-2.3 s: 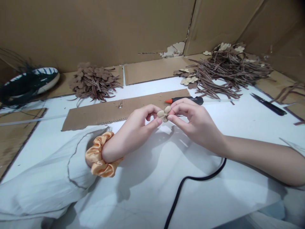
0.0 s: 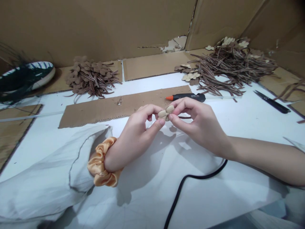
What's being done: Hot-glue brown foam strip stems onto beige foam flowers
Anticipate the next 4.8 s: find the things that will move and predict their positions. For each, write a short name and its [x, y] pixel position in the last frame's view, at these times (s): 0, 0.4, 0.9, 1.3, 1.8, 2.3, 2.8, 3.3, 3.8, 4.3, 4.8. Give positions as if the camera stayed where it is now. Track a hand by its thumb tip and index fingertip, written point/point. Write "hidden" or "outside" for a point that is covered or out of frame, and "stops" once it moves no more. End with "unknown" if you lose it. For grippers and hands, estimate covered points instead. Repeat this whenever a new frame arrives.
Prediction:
beige foam flower with brown strip stem: [166, 113] [167, 114] [166, 114] [166, 114] [166, 115] [165, 115] [164, 116] [164, 116] [163, 116] [161, 116] [160, 115]
left hand: [164, 118]/[165, 120] [166, 120]/[166, 119] [165, 120]/[166, 118] [165, 120]/[165, 118] [167, 121]/[165, 121] [164, 120]/[162, 125] [162, 120]/[163, 124] [164, 118]/[161, 127] [161, 118]/[158, 126] [159, 116]/[156, 125] [159, 115]/[158, 122]
right hand: [171, 117]/[177, 118] [170, 118]/[177, 118] [170, 118]/[177, 120] [169, 118]/[177, 120] [169, 118]/[177, 120] [168, 121]/[178, 123] [167, 122]/[180, 125] [167, 121]/[179, 124] [165, 122]/[178, 125] [162, 125]/[177, 121] [167, 119]/[178, 115]

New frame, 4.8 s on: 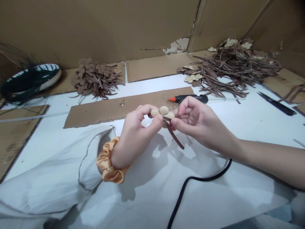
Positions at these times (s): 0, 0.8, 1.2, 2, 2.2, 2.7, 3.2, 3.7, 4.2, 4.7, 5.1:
beige foam flower with brown strip stem: [163, 116] [166, 116] [162, 113] [156, 108] [156, 108] [155, 105] [155, 105] [165, 117] [171, 117] [178, 109] [182, 103]
left hand: [162, 116]/[161, 122] [166, 115]/[163, 126] [161, 111]/[159, 119] [156, 106]/[156, 116] [156, 107]/[155, 117] [155, 104]/[154, 113] [154, 102]/[153, 113] [165, 111]/[161, 123] [166, 115]/[163, 126] [170, 116]/[171, 129] [176, 121]/[188, 133]
right hand: [170, 120]/[181, 115] [163, 127]/[170, 122] [165, 130]/[171, 128] [169, 116]/[170, 126] [169, 114]/[170, 124] [179, 100]/[167, 121] [171, 113]/[171, 119] [165, 127]/[171, 127] [166, 121]/[174, 126] [174, 110]/[185, 121] [178, 103]/[186, 114]

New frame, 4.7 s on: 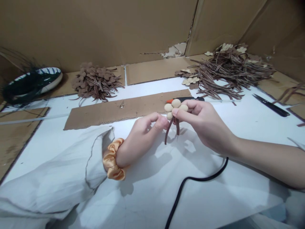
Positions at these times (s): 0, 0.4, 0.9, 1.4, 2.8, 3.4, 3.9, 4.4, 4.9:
beige foam flower with brown strip stem: [175, 111] [179, 105] [179, 104] [178, 102] [177, 101] [176, 100] [175, 103] [175, 103] [173, 106]
left hand: [168, 117]/[169, 130] [173, 123]/[185, 134] [170, 124]/[182, 135] [167, 123]/[179, 131] [161, 112]/[173, 117] [170, 119]/[184, 126] [172, 123]/[182, 134] [172, 128]/[183, 136] [170, 129]/[181, 137]
right hand: [171, 112]/[181, 122] [175, 105]/[182, 115] [175, 103]/[182, 115] [175, 100]/[173, 110] [174, 98]/[177, 110] [173, 99]/[172, 108] [172, 102]/[173, 111] [172, 103]/[181, 116] [172, 105]/[180, 118]

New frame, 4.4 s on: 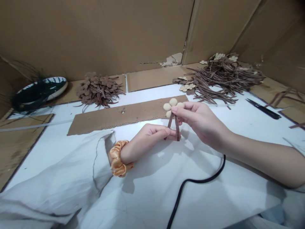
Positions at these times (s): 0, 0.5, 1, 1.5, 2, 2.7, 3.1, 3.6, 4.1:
beige foam flower with brown strip stem: [173, 108] [172, 110] [173, 111] [171, 109] [171, 106] [174, 106] [175, 107] [171, 107] [163, 119]
left hand: [171, 131]/[182, 139] [170, 133]/[180, 140] [170, 135]/[181, 143] [171, 131]/[179, 141] [170, 128]/[178, 137] [171, 130]/[181, 138] [173, 132]/[183, 139] [167, 122]/[173, 133] [158, 117]/[158, 120]
right hand: [170, 108]/[178, 120] [170, 110]/[178, 122] [172, 110]/[181, 124] [170, 109]/[174, 121] [171, 107]/[173, 117] [171, 107]/[182, 116] [174, 108]/[182, 117] [169, 108]/[173, 117] [169, 104]/[169, 126]

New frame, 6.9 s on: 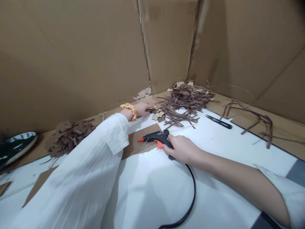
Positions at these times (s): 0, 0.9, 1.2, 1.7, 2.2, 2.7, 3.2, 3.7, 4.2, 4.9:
black and orange hot glue gun: [158, 137] [158, 136] [160, 137] [164, 125] [162, 130] [164, 135] [165, 138] stops
beige foam flower: [153, 107] [147, 109] [133, 129] [136, 146] [138, 145] [137, 146] [139, 144] stops
left hand: [150, 111]/[154, 108] [146, 109]/[144, 112] [133, 126]/[134, 129] [135, 147]/[138, 139] [134, 146]/[135, 144] [138, 150]/[135, 144] [139, 149]/[138, 137] [140, 151]/[140, 140] [140, 151]/[140, 141] [136, 149]/[138, 142]
right hand: [163, 145]/[169, 146] [164, 145]/[170, 147] [168, 146]/[174, 150] [171, 135]/[177, 137] [164, 141]/[167, 139] [160, 147]/[170, 157] [158, 153]/[163, 157] [158, 152]/[164, 154] [159, 152]/[168, 157] [158, 152]/[170, 160]

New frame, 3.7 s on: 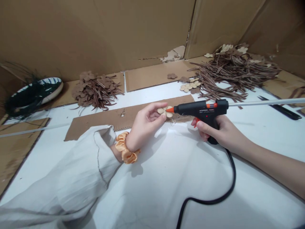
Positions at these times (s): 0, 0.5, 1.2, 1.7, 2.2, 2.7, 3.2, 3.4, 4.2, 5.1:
left hand: [169, 116]/[169, 105] [170, 117]/[169, 106] [167, 113]/[168, 107] stops
right hand: [193, 122]/[194, 127] [193, 123]/[199, 130] [192, 122]/[203, 134] [193, 121]/[204, 137] [194, 121]/[205, 136] [195, 121]/[206, 136] [194, 120]/[205, 137] [195, 120]/[207, 137] [196, 121]/[208, 138] [196, 120]/[205, 136]

